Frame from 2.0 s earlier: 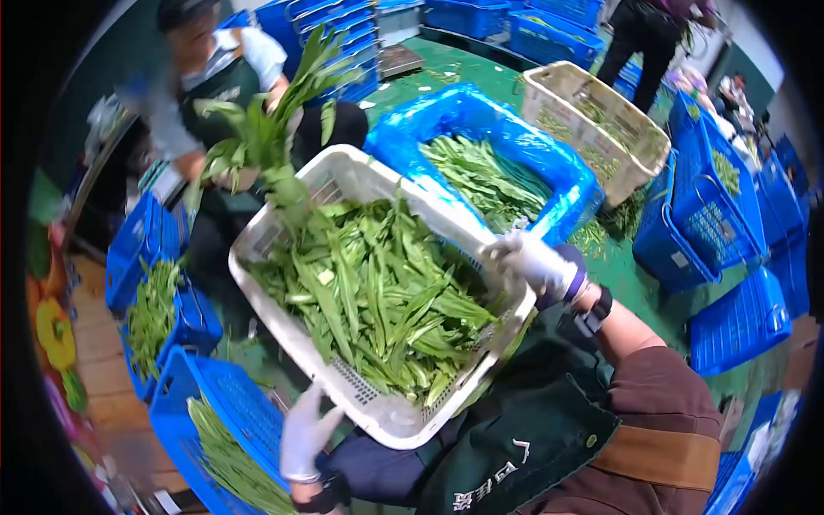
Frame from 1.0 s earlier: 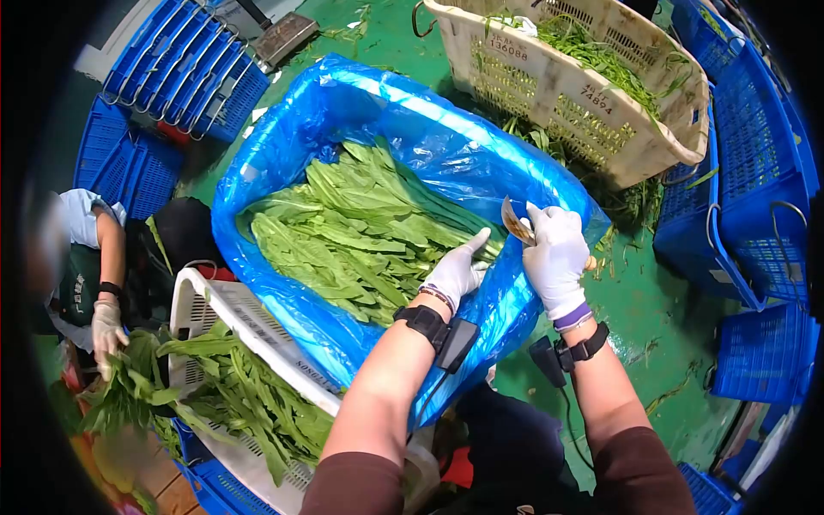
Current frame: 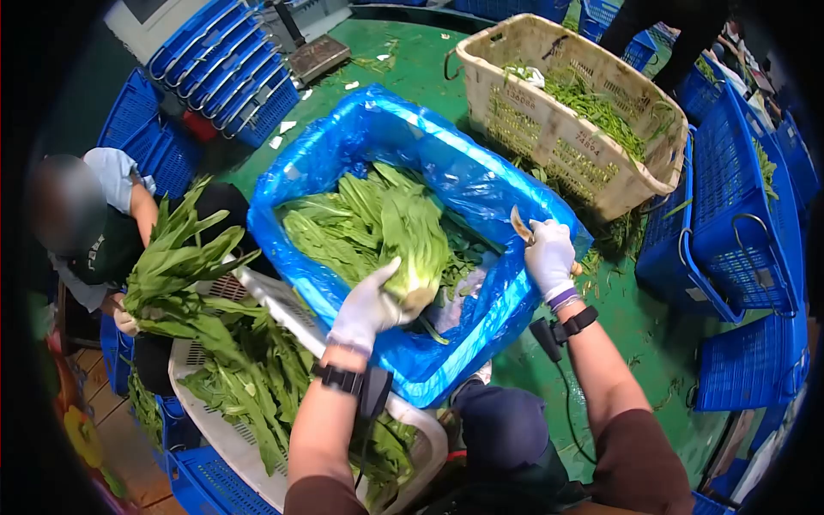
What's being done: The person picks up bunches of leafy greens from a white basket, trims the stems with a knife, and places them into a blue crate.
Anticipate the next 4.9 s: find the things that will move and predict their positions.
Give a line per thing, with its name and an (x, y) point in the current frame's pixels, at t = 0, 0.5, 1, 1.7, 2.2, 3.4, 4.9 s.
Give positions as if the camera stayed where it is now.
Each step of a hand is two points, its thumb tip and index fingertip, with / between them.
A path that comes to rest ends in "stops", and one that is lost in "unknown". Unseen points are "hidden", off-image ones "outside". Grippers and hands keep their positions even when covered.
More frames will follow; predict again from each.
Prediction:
curved knife with wooden handle: (525, 232) (479, 232) hidden hidden (451, 280) (344, 495) outside
bunch of long leafy greens: (412, 247) (305, 383) (329, 410) (334, 418) (315, 464) hidden hidden
bunch of long leafy greens: hidden hidden hidden (395, 173) (350, 162) (283, 457) outside
crumpled pale paper wrapper: (456, 300) (456, 300) (456, 300) (419, 325) (359, 364) outside hidden
left hand: (394, 263)/(415, 264) (305, 424)/(309, 409) (318, 411)/(326, 403) (327, 444)/(338, 436) (324, 514)/(343, 504) outside outside
right hand: (533, 236)/(532, 225) (454, 227)/(455, 230) (470, 212)/(471, 214) (424, 209)/(435, 205) (366, 202)/(377, 204) (288, 471)/(294, 454) outside

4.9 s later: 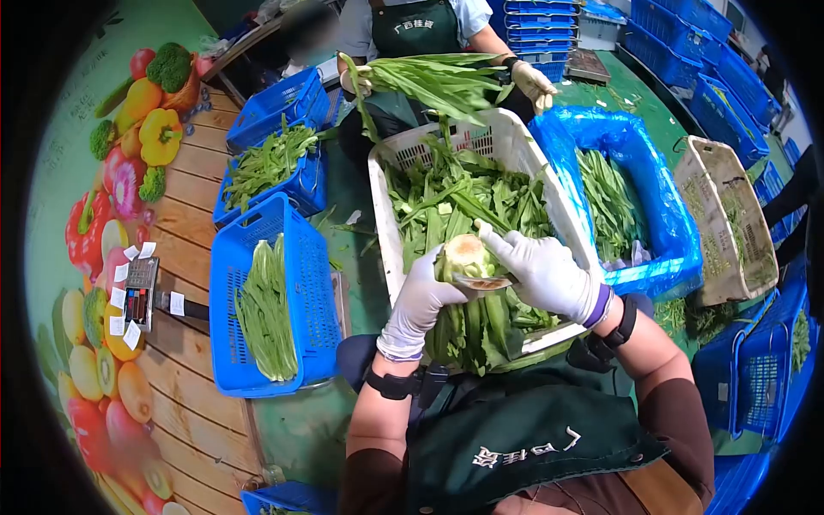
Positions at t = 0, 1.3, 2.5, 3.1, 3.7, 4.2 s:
curved knife with wooden handle: (496, 282) hidden hidden hidden (519, 272) (507, 293)
bunch of long leafy greens: (470, 296) (462, 302) (435, 243) (444, 244) (439, 239) (440, 247)
left hand: (476, 289)/(471, 245) (459, 285)/(465, 250) (451, 285)/(457, 273) (453, 288)/(461, 275) (438, 280)/(452, 256) (455, 286)/(460, 278)
right hand: (516, 269)/(488, 219) (535, 226)/(524, 205) (507, 273)/(519, 260) (484, 288)/(506, 280) (497, 258)/(495, 271) (488, 283)/(492, 284)

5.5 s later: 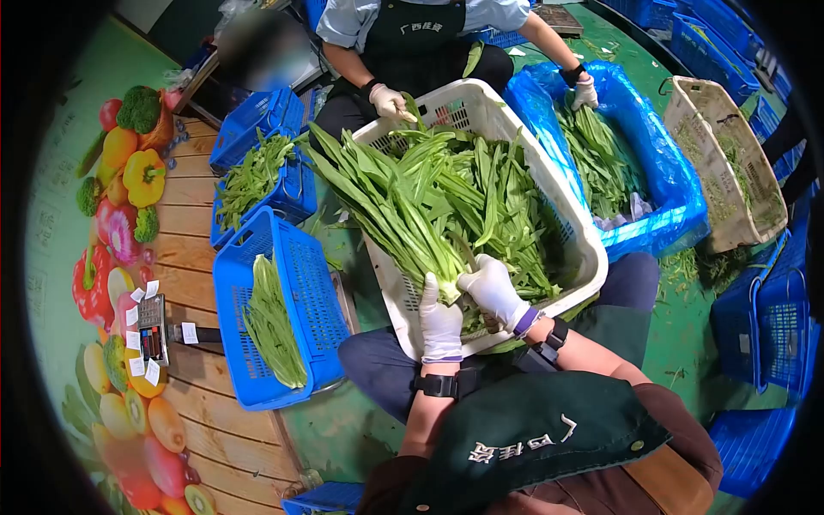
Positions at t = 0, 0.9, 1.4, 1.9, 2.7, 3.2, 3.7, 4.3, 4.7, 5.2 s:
curved knife with wooden handle: (469, 264) (476, 261) (481, 259) hidden hidden hidden (483, 255) (484, 253) (485, 252) hidden
bunch of long leafy greens: (393, 219) (399, 192) (411, 221) (400, 203) (396, 232) (375, 204) (391, 231) (401, 219) (386, 231) (393, 225)
left hand: (422, 276)/(434, 259) (432, 270)/(444, 268) (433, 269)/(442, 258) (434, 276)/(438, 263) (426, 272)/(432, 263) (417, 293)/(427, 251) (401, 267)/(424, 248) (422, 288)/(435, 262) (407, 268)/(427, 249) (406, 271)/(429, 253)
right hand: (461, 279)/(465, 275) (454, 279)/(472, 256) (464, 264)/(469, 268) (449, 284)/(462, 273) (453, 282)/(460, 281) (446, 292)/(452, 274) (461, 261)/(464, 265) (441, 291)/(455, 283) (466, 254)/(466, 265) (445, 271)/(456, 272)

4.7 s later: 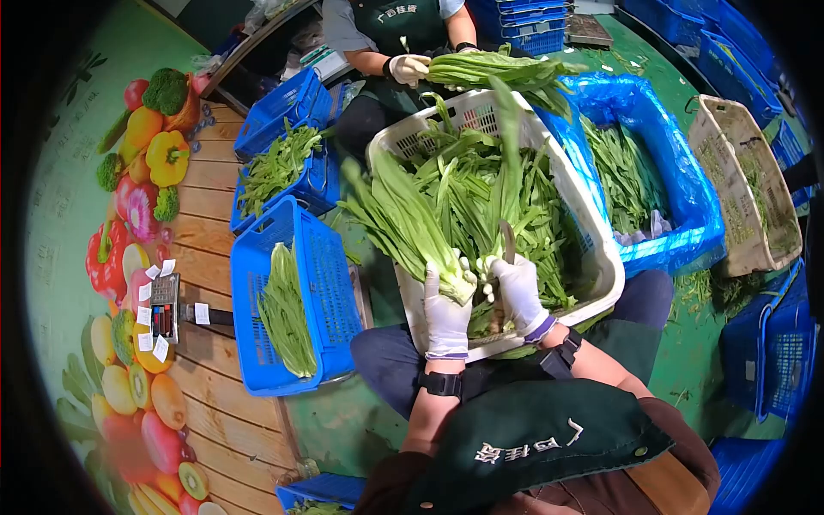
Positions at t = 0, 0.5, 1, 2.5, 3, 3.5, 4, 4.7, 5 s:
curved knife with wooden handle: (506, 257) hidden hidden (518, 255) (522, 234) (523, 263) (525, 211) (496, 264) (484, 286)
bunch of long leafy greens: (409, 229) (417, 224) (424, 219) (449, 239) (453, 245) (456, 244) (449, 266) (431, 256) (411, 237)
left hand: (427, 267)/(449, 250) (427, 270)/(451, 255) (438, 283)/(455, 267) (433, 287)/(439, 278) (435, 301)/(432, 295) (437, 303)/(429, 296) (424, 301)/(431, 295) (417, 289)/(434, 275) (410, 275)/(430, 256)
right hand: (486, 258)/(486, 269) (465, 273)/(476, 275) (464, 278)/(476, 262) (497, 254)/(506, 244) (521, 188)/(491, 194) (500, 238)/(485, 240) (516, 224)/(536, 172) (496, 272)/(491, 255) (469, 302)/(476, 277)

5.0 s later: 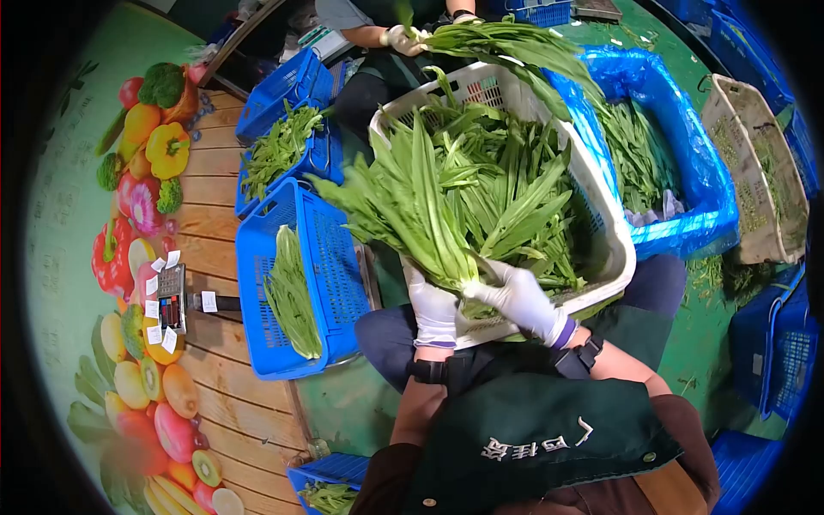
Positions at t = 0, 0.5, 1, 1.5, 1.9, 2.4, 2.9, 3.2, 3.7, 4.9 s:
curved knife with wooden handle: (487, 270) (493, 253) (488, 250) (483, 247) (485, 242) (489, 266) (492, 293) (494, 309) (488, 258) (505, 249)
bunch of long leafy greens: (409, 219) (415, 229) (406, 216) (382, 236) (390, 239) (422, 233) (412, 206) (434, 233) (432, 265) (299, 302)
left hand: (411, 258)/(431, 238) (414, 256)/(444, 235) (415, 259)/(432, 227) (423, 245)/(416, 210) (437, 244)/(427, 209) (451, 256)/(450, 211) (456, 271)/(459, 243) (406, 265)/(435, 238) (418, 340)/(429, 308) (327, 338)/(321, 333)
right hand: (471, 287)/(479, 260) (473, 280)/(482, 240) (477, 285)/(481, 243) (474, 264)/(472, 253) (477, 261)/(476, 255) (464, 253)/(455, 237) (473, 278)/(475, 217) (477, 280)/(464, 279) (466, 235)/(459, 219) (485, 235)/(488, 230)

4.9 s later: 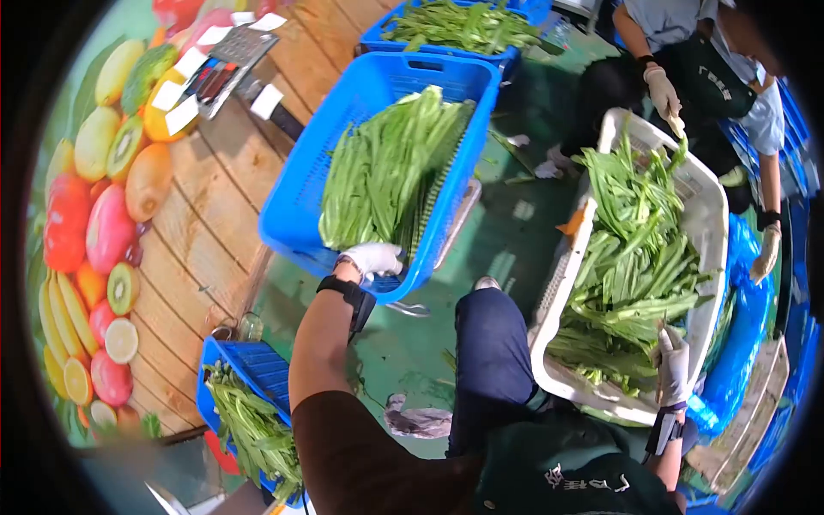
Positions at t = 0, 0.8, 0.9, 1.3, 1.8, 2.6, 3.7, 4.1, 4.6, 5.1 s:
curved knife with wooden handle: (661, 354) (683, 382) (679, 387) (675, 405) (721, 408) (690, 422) (713, 389) (724, 369) (708, 360) hidden
bunch of long leafy greens: hidden (617, 358) (619, 356) (632, 287) (711, 375) (662, 328) (700, 373) (699, 396) (691, 380) (699, 396)
bunch of long leafy greens: (376, 187) (383, 169) stops
left hand: (403, 267)/(392, 250) (601, 373)/(598, 341) (610, 360)/(609, 339) (613, 295)/(626, 275) (645, 353)/(646, 360) (681, 328)/(679, 282) (706, 388)/(720, 330) (708, 403)/(723, 359) (695, 389)/(709, 350) (702, 399)/(723, 341)
right hand: (661, 331)/(657, 324) (685, 373)/(684, 363) (684, 375)/(681, 365) (688, 377)/(673, 378) (725, 394)/(725, 377) (697, 413)/(699, 389) (732, 375)/(750, 346) (726, 373)/(757, 341) (715, 366)/(745, 330) (719, 396)/(738, 349)

